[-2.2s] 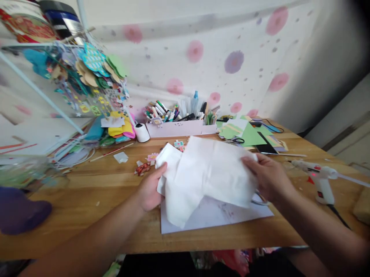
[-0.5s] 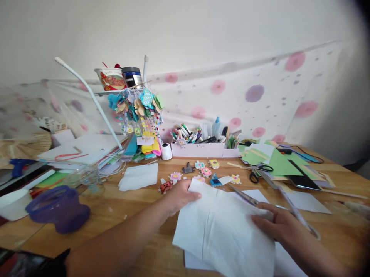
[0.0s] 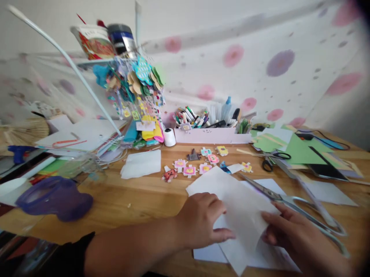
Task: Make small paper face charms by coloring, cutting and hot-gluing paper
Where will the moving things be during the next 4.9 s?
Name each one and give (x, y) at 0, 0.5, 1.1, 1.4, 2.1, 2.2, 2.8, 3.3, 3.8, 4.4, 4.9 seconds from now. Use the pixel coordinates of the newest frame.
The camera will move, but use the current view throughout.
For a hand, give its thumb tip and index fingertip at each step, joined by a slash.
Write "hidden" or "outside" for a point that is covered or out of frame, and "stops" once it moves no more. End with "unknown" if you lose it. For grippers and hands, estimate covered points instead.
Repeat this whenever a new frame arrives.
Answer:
white tissue sheet: (234, 209) (231, 203) (229, 210) (228, 205) (226, 195) (225, 194) (225, 186) stops
left hand: (236, 235)/(224, 212) (235, 247)/(231, 223) (194, 192)/(187, 188) (197, 178)/(194, 179) (224, 240)/(218, 226) (222, 235)/(217, 226) (219, 211)/(213, 214) (214, 203)/(207, 203) (211, 202)/(209, 193) (209, 199)/(208, 194) (209, 198)/(209, 199)
right hand: (256, 210)/(259, 212) (268, 206)/(261, 207) (273, 227)/(256, 217) (267, 227)/(256, 224) (254, 224)/(249, 223) (254, 223)/(250, 222) (250, 208)/(255, 214) (247, 201)/(257, 209) (246, 198)/(253, 204) (243, 197)/(250, 201) (246, 199)/(244, 195)

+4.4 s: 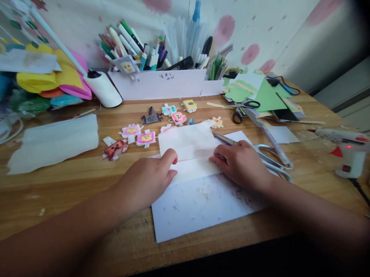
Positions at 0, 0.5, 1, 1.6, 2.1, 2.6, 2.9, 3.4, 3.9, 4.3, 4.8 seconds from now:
left hand: (172, 170)/(172, 164) (172, 170)/(173, 170) (173, 170)/(173, 170) (171, 168)/(171, 169) (170, 163)/(169, 165) (173, 164)/(172, 164) (178, 170)/(174, 163) (178, 171)/(177, 160) (177, 172)/(176, 162) (175, 167)/(176, 161) (172, 167)/(176, 160)
right hand: (212, 158)/(218, 160) (216, 163)/(213, 158) (200, 203)/(188, 182) (198, 218)/(186, 182) (198, 221)/(186, 181) (196, 221)/(187, 181) (197, 219)/(188, 185) (214, 163)/(207, 151) (212, 162)/(212, 163) stops

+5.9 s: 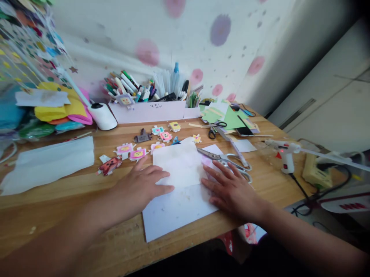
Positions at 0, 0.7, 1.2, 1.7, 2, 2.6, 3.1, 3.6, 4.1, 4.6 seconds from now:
white tissue sheet: (178, 164) (180, 166) (183, 167) (182, 167) (182, 167) (181, 169) (181, 170) stops
large silver scissors: (224, 161) (224, 163) (248, 181) (244, 184) (243, 181) (233, 186) (234, 189) (230, 188) (228, 190) (224, 188)
left hand: (161, 187)/(175, 191) (163, 184)/(177, 184) (178, 182)/(188, 172) (176, 182)/(188, 173) (176, 184)/(187, 174) (177, 185)/(188, 178) (176, 185)/(189, 179) stops
right hand: (210, 198)/(201, 182) (232, 168)/(225, 160) (254, 192)/(247, 169) (251, 190)/(238, 170) (250, 189)/(237, 168) (240, 191)/(224, 171) (243, 189)/(229, 174) (241, 192)/(223, 174) (236, 193)/(222, 178) (235, 190)/(219, 175)

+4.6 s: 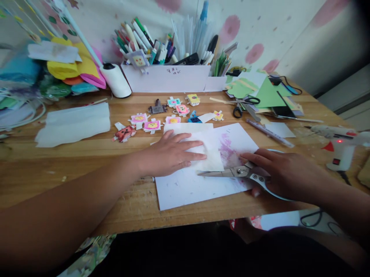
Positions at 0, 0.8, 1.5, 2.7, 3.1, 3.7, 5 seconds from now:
large silver scissors: (246, 172) (240, 171) (235, 172) (230, 169) (230, 171) (229, 171) (211, 170)
left hand: (190, 163)/(206, 160) (191, 159)/(205, 158) (190, 161)/(204, 158) (139, 100)/(146, 94) (180, 154)/(193, 154) (183, 156)/(197, 155) (187, 156)/(200, 154)
right hand: (258, 177)/(240, 158) (260, 172)/(236, 155) (252, 174)/(232, 158) (239, 175)/(220, 153) (245, 173)/(221, 153) (241, 172)/(224, 155) (222, 178)/(215, 162)

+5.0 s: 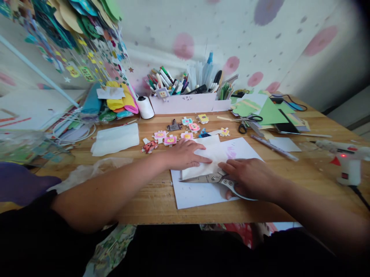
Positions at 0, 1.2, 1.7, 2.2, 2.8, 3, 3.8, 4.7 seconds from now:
white tissue sheet: (202, 158) (204, 160) (208, 161) (209, 157) (210, 156) (209, 154) (208, 159) (204, 144)
large silver scissors: (220, 178) hidden (247, 160) (247, 158) (264, 155) stops
left hand: (199, 165)/(210, 164) (167, 132)/(175, 128) (211, 158)/(216, 157) (205, 171)/(203, 162) (204, 170)/(202, 164) (204, 168)/(202, 166) (209, 163)/(212, 152) (200, 136)/(197, 131)

